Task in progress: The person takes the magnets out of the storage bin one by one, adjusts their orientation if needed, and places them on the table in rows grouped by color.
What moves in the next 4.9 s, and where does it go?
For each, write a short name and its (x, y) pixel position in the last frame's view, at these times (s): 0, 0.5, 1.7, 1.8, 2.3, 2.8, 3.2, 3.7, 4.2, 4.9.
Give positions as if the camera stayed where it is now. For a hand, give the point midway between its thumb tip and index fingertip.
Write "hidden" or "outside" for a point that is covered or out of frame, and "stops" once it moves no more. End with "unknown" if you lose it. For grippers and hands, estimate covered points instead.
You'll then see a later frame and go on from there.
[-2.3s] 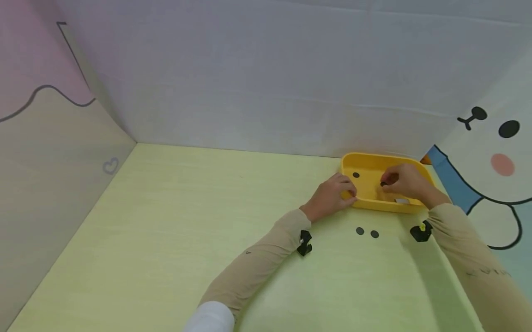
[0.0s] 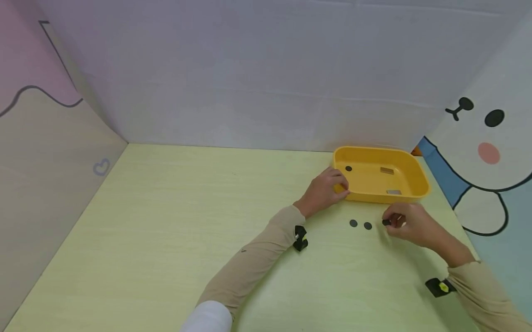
right hand: (383, 225) (381, 228) (380, 229) (380, 228) (384, 214) (379, 195) (374, 185) (370, 178) (366, 175) (359, 168)

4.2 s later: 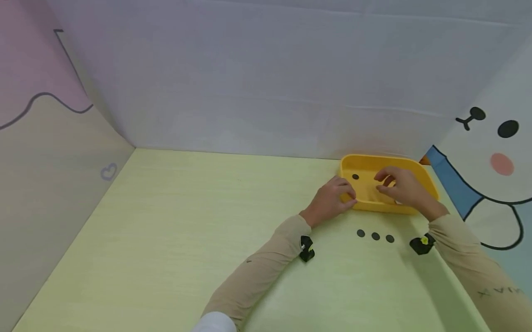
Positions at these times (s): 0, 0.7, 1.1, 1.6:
right hand: (375, 184) (367, 177) (362, 173) (354, 176)

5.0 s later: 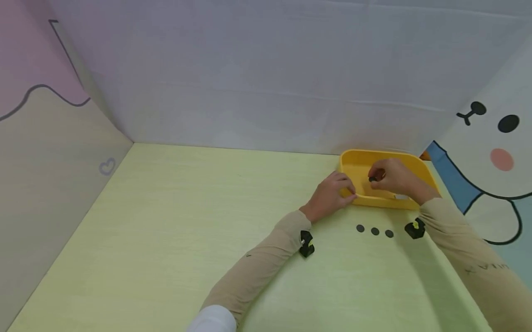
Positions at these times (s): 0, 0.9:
round black magnet: (372, 179) (386, 185)
right hand: (368, 182) (384, 189)

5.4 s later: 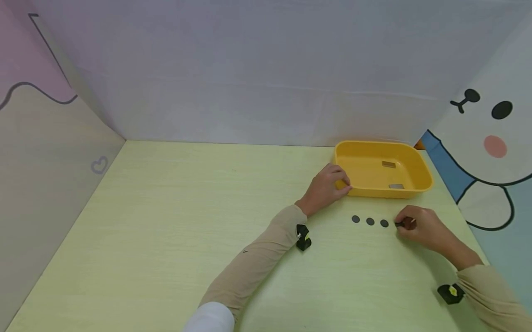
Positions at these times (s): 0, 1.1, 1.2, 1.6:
right hand: (397, 226) (403, 220) (406, 217) (415, 205)

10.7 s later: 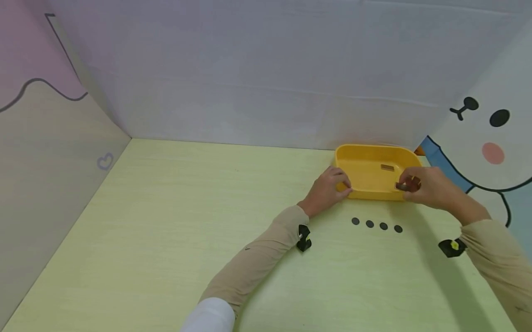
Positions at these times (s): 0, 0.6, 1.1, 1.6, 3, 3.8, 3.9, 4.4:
rectangular silver magnet: (402, 186) (399, 195) (392, 203) (387, 208) (375, 225) (368, 234) (368, 235) (364, 240)
right hand: (400, 191) (397, 199) (392, 206) (386, 212) (374, 229) (366, 237) (365, 237) (362, 242)

